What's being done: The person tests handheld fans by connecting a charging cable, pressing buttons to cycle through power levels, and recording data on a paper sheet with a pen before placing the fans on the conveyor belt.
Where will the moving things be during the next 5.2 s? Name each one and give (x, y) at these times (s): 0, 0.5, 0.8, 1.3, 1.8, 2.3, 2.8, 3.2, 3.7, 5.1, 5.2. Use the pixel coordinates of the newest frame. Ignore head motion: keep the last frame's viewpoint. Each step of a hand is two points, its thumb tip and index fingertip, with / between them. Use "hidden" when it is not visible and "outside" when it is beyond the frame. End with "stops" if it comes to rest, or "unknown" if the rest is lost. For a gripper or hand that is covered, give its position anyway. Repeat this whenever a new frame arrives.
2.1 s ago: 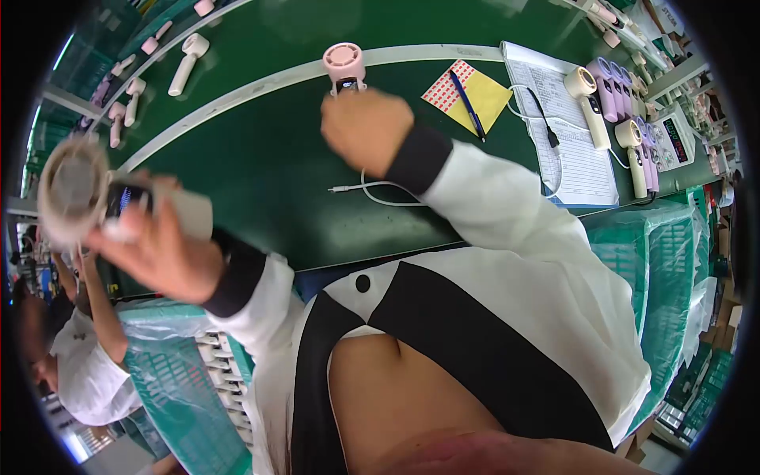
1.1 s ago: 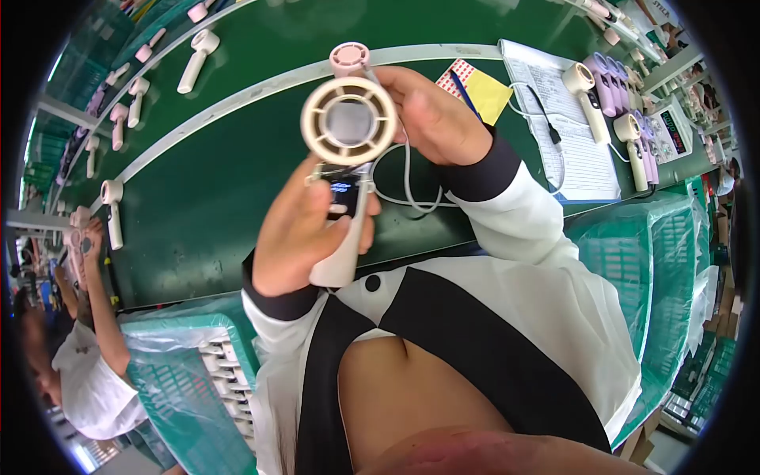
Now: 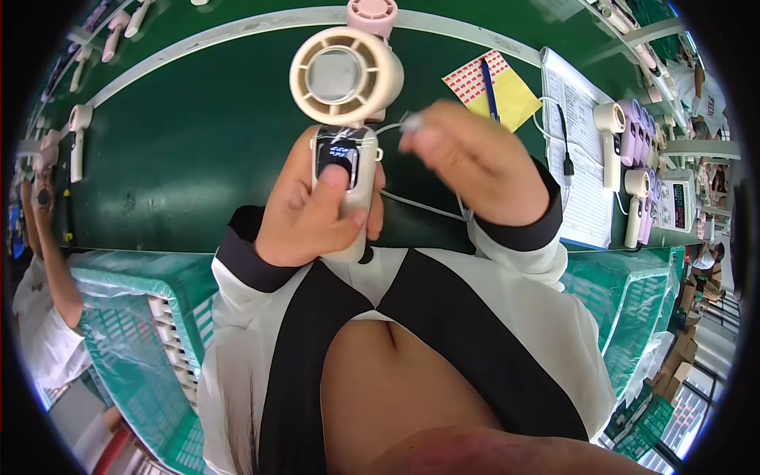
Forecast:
cream handheld fan: (344, 142) (346, 150) (339, 140) (358, 131) outside outside stops
pink handheld fan: (372, 17) (372, 17) (372, 17) (372, 17) (372, 17) (372, 17) (360, 48) (34, 273) (54, 346) (362, 104) (362, 109)
white charging cable: (416, 204) (406, 125) (400, 200) (407, 198) (380, 184) (375, 188) (382, 185) (385, 187) (393, 188) (414, 198) (413, 199)
left hand: (349, 183)/(365, 135) (346, 189)/(359, 135) (351, 175)/(348, 130) (357, 171)/(358, 127) outside (360, 28)/(345, 40) (347, 82)/(354, 59) (96, 317)/(68, 167) (111, 406)/(123, 328) (352, 163)/(361, 119) (350, 167)/(361, 121)
right hand: (424, 145)/(418, 149) (395, 188)/(419, 204) (381, 168)/(396, 182) (388, 165)/(392, 176) (415, 113)/(416, 110) (413, 103)/(409, 106) (432, 85)/(413, 88) (420, 96)/(407, 106) (401, 128)/(386, 142) (418, 125)/(423, 136) (408, 149)/(419, 160)

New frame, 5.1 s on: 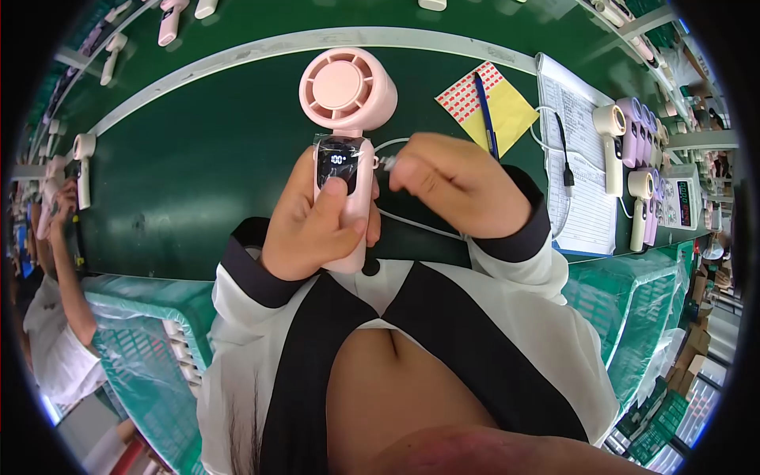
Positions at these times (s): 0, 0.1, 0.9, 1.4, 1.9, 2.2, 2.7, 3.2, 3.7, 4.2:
pink handheld fan: (344, 154) (345, 158) (335, 158) (343, 156) (350, 96) outside outside stops
white charging cable: (410, 222) (409, 223) (403, 226) (403, 228) (394, 226) (387, 217) (377, 164) (369, 172) (372, 170) (377, 171)
cream handheld fan: (207, 7) (207, 7) (207, 7) (207, 7) (207, 7) (207, 7) (207, 7) (207, 7) (207, 7) outside
left hand: (349, 193)/(355, 148) (348, 196)/(356, 150) (352, 194)/(350, 148) (352, 194)/(349, 150) (336, 139)/(348, 111) outside outside outside outside outside
right hand: (409, 153)/(416, 161) (400, 176)/(413, 185) (384, 175)/(407, 193) (379, 175)/(394, 189) (409, 151)/(407, 169) (402, 164)/(400, 171) (388, 190)/(390, 186) (395, 194)/(397, 187) (398, 195)/(405, 190) (392, 201)/(392, 190)

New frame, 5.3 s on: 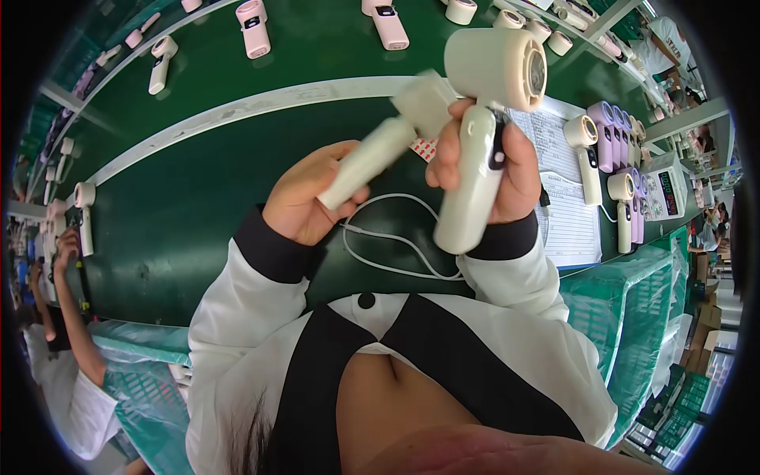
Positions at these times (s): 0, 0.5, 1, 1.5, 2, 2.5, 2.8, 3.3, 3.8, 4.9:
cream handheld fan: (389, 140) (348, 160) (344, 161) (316, 148) (313, 161) (318, 165) (318, 166) (318, 168) (317, 168) (311, 162)
cream handheld fan: (484, 137) (443, 143) (431, 146) (413, 152) (405, 157) (401, 158) (399, 159) (397, 161) (401, 165) (406, 158)
left hand: (338, 158)/(356, 146) (313, 178)/(377, 174) (340, 173)/(365, 166) (322, 182)/(319, 148) (311, 204)/(310, 133) (318, 208)/(312, 136) unknown
right hand: (486, 124)/(443, 103) (439, 131)/(409, 119) (431, 123)/(394, 126) (410, 152)/(384, 133) (409, 180)/(379, 140) (410, 180)/(382, 155) unknown

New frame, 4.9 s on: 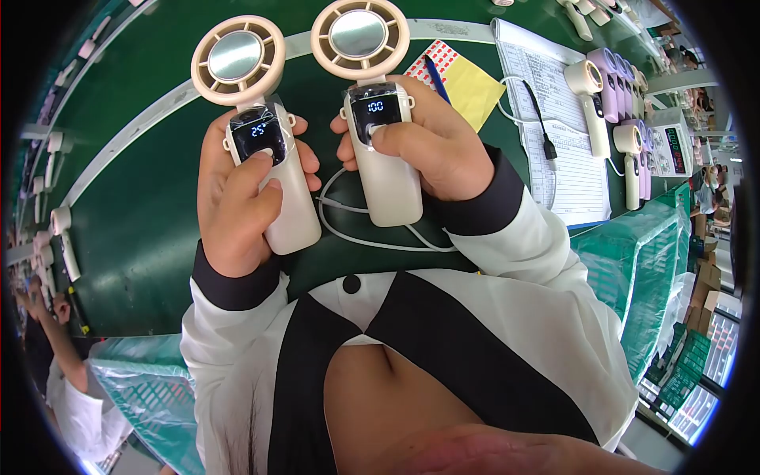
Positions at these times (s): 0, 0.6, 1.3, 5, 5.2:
white charging cable: (356, 241) (356, 241) (356, 241) hidden (340, 244)
cream handheld fan: (376, 112) (376, 115) (332, 137) (182, 157) (178, 158)
left hand: (266, 186)/(263, 106) (280, 141)/(273, 113) (350, 180)/(347, 136) (209, 206)/(182, 113) (212, 206)/(173, 118)
right hand: (380, 138)/(353, 107) (383, 141)/(347, 106) (359, 132)/(325, 122) unknown

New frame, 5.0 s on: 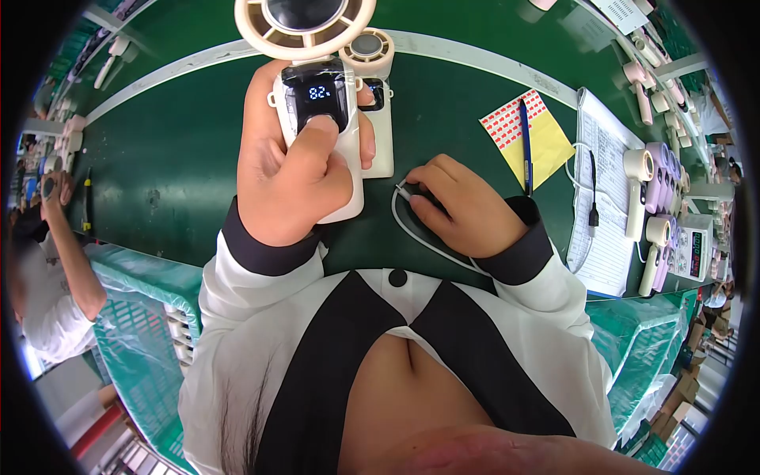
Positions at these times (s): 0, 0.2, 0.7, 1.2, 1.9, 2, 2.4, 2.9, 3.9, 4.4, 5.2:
white charging cable: hidden (415, 237) (415, 237) (415, 238) (414, 238) (414, 238) (415, 237) (422, 238) (456, 247) (506, 273) (505, 295)
cream handheld fan: (315, 95) (305, 94) (299, 93) (307, 97) (303, 96) (303, 95) (293, 94) (305, 99) (400, 455) (445, 215) (459, 210)
left hand: (322, 152)/(330, 55) (319, 154)/(318, 55) (318, 162)/(310, 54) (321, 163)/(312, 56) (317, 164)/(313, 59) (316, 165)/(313, 60) (303, 161)/(298, 57) (298, 146)/(315, 63) (166, 439)/(212, 315) (425, 230)/(450, 171) (413, 261)/(418, 222)

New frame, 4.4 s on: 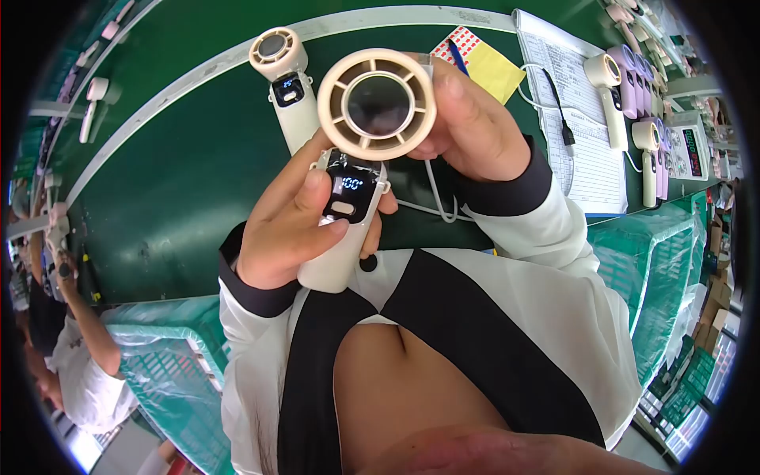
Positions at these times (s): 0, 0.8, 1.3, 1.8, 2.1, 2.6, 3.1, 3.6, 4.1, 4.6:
white charging cable: (422, 209) (437, 230) (398, 229) (390, 228) (389, 229) (388, 226) (397, 230) (377, 216) (384, 213) (375, 209)
cream handheld fan: (356, 172) (383, 163) (310, 174) (304, 176) (301, 179) (306, 172) (317, 171) (186, 73) outside outside
left hand: (340, 192)/(368, 128) (369, 228)/(361, 188) (332, 216)/(318, 169) (325, 219)/(311, 171) (324, 222)/(308, 173) (329, 209)/(317, 169) (322, 212)/(318, 159) (208, 94)/(208, 62) outside (279, 94)/(261, 98)
right hand: (432, 87)/(368, 96) (457, 68)/(404, 76) (379, 131)/(374, 137) (372, 192)/(369, 196) (371, 191)/(364, 195) (362, 186)/(366, 192) (359, 191)/(361, 200) (366, 148)/(368, 156) (360, 166)/(362, 159) (363, 149)/(365, 143)

